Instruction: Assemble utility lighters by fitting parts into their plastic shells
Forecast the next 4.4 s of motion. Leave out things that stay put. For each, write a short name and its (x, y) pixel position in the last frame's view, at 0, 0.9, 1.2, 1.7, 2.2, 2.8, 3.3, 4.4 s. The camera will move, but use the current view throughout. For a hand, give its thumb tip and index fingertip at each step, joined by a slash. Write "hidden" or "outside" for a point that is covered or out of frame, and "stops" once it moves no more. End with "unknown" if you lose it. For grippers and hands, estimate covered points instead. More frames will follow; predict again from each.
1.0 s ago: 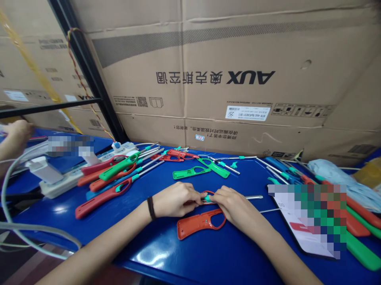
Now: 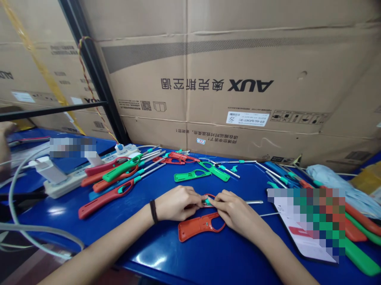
right hand: (216, 207)/(206, 203) (217, 212)/(211, 210) (219, 209)/(210, 207) (219, 206)/(207, 202) (228, 197)/(212, 192) (221, 206)/(220, 205) (221, 206)/(219, 208) (219, 203)/(215, 205)

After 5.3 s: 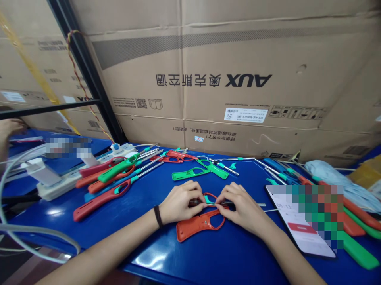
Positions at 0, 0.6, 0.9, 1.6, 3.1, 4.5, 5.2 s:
red plastic lighter shell half: (200, 225) (200, 225) (200, 225) (200, 225) (200, 225) (196, 190) (203, 199)
left hand: (207, 206)/(205, 205) (209, 203)/(205, 204) (209, 204)/(211, 200) (202, 203)/(211, 202) (204, 204)/(213, 201) (196, 203)/(196, 188) (202, 209)/(203, 196)
right hand: (221, 205)/(219, 207) (218, 202)/(218, 205) (217, 202)/(217, 204) (215, 202)/(215, 204) (226, 188)/(223, 191) (223, 193)/(218, 189) (214, 209)/(208, 193)

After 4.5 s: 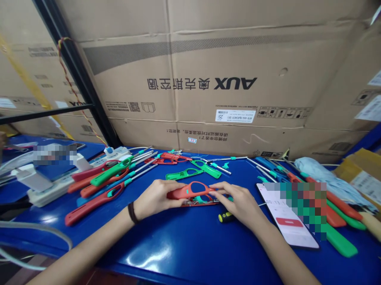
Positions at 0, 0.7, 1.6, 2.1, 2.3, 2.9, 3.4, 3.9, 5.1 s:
red plastic lighter shell half: (188, 191) (195, 199) (191, 200) (190, 199) (190, 199) (190, 199) (190, 198) (190, 197) (186, 196)
left hand: (188, 203)/(188, 188) (194, 209)/(196, 196) (182, 211)/(185, 198) (180, 209)/(182, 191) (180, 210)/(180, 191) (181, 210)/(185, 196) (184, 207)/(185, 194) (182, 207)/(185, 194) (177, 204)/(180, 192)
right hand: (214, 192)/(209, 189) (206, 208)/(200, 193) (203, 206)/(197, 194) (202, 205)/(196, 194) (201, 206)/(197, 194) (201, 205)/(194, 194) (200, 204)/(193, 193) (204, 205)/(198, 189) (211, 202)/(201, 194)

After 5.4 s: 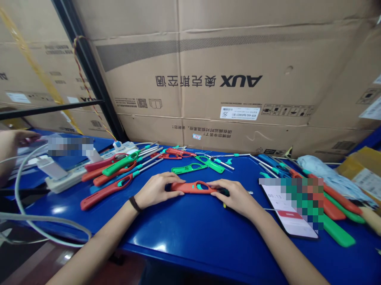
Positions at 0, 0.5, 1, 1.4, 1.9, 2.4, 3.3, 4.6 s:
red plastic lighter shell half: (190, 188) (191, 188) (191, 188) (192, 188) (192, 188) (191, 188) (192, 187) (191, 177)
right hand: (215, 193)/(205, 186) (215, 192)/(207, 188) (215, 192)/(207, 187) (214, 192)/(207, 186) (215, 194)/(207, 187) (215, 196)/(206, 188) (220, 191)/(216, 191) (219, 191)/(214, 191)

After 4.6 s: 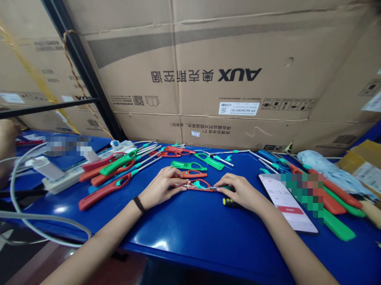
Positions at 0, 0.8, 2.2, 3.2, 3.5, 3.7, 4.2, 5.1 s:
red plastic lighter shell half: (190, 174) (190, 174) (190, 174) (190, 178) (190, 178) (191, 181) stops
left hand: (186, 190)/(190, 184) (187, 189)/(190, 183) (182, 180)/(186, 175) (176, 177)/(188, 171) (183, 185)/(188, 172) (184, 187)/(189, 177) stops
right hand: (218, 188)/(213, 188) (226, 193)/(216, 194) (205, 178)/(200, 169) (197, 181)/(194, 182) (204, 183)/(199, 181) (203, 188)/(199, 185) (204, 187)/(200, 185) (205, 187)/(204, 186)

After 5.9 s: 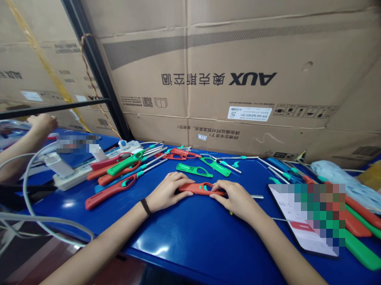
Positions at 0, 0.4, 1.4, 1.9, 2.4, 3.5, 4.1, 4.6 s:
red plastic lighter shell half: (199, 188) (199, 189) (198, 188) (195, 188) (217, 206) (223, 197) (212, 193) (208, 192)
red lighter body with metal nozzle: (205, 191) (204, 191) (203, 189) (202, 189) (222, 204) (229, 189) (219, 187) (214, 184)
left hand: (192, 194)/(195, 183) (192, 194)/(196, 183) (192, 194)/(193, 186) (195, 194)/(186, 194) (227, 212)/(217, 219) (216, 201)/(203, 214) (205, 199)/(195, 211) (201, 200)/(189, 210)
right hand: (213, 195)/(213, 193) (214, 193)/(213, 196) (215, 191)/(211, 188) (210, 184)/(206, 182) (231, 188)/(225, 199) (238, 169)/(230, 173) (245, 159)/(240, 155) (235, 166)/(225, 164)

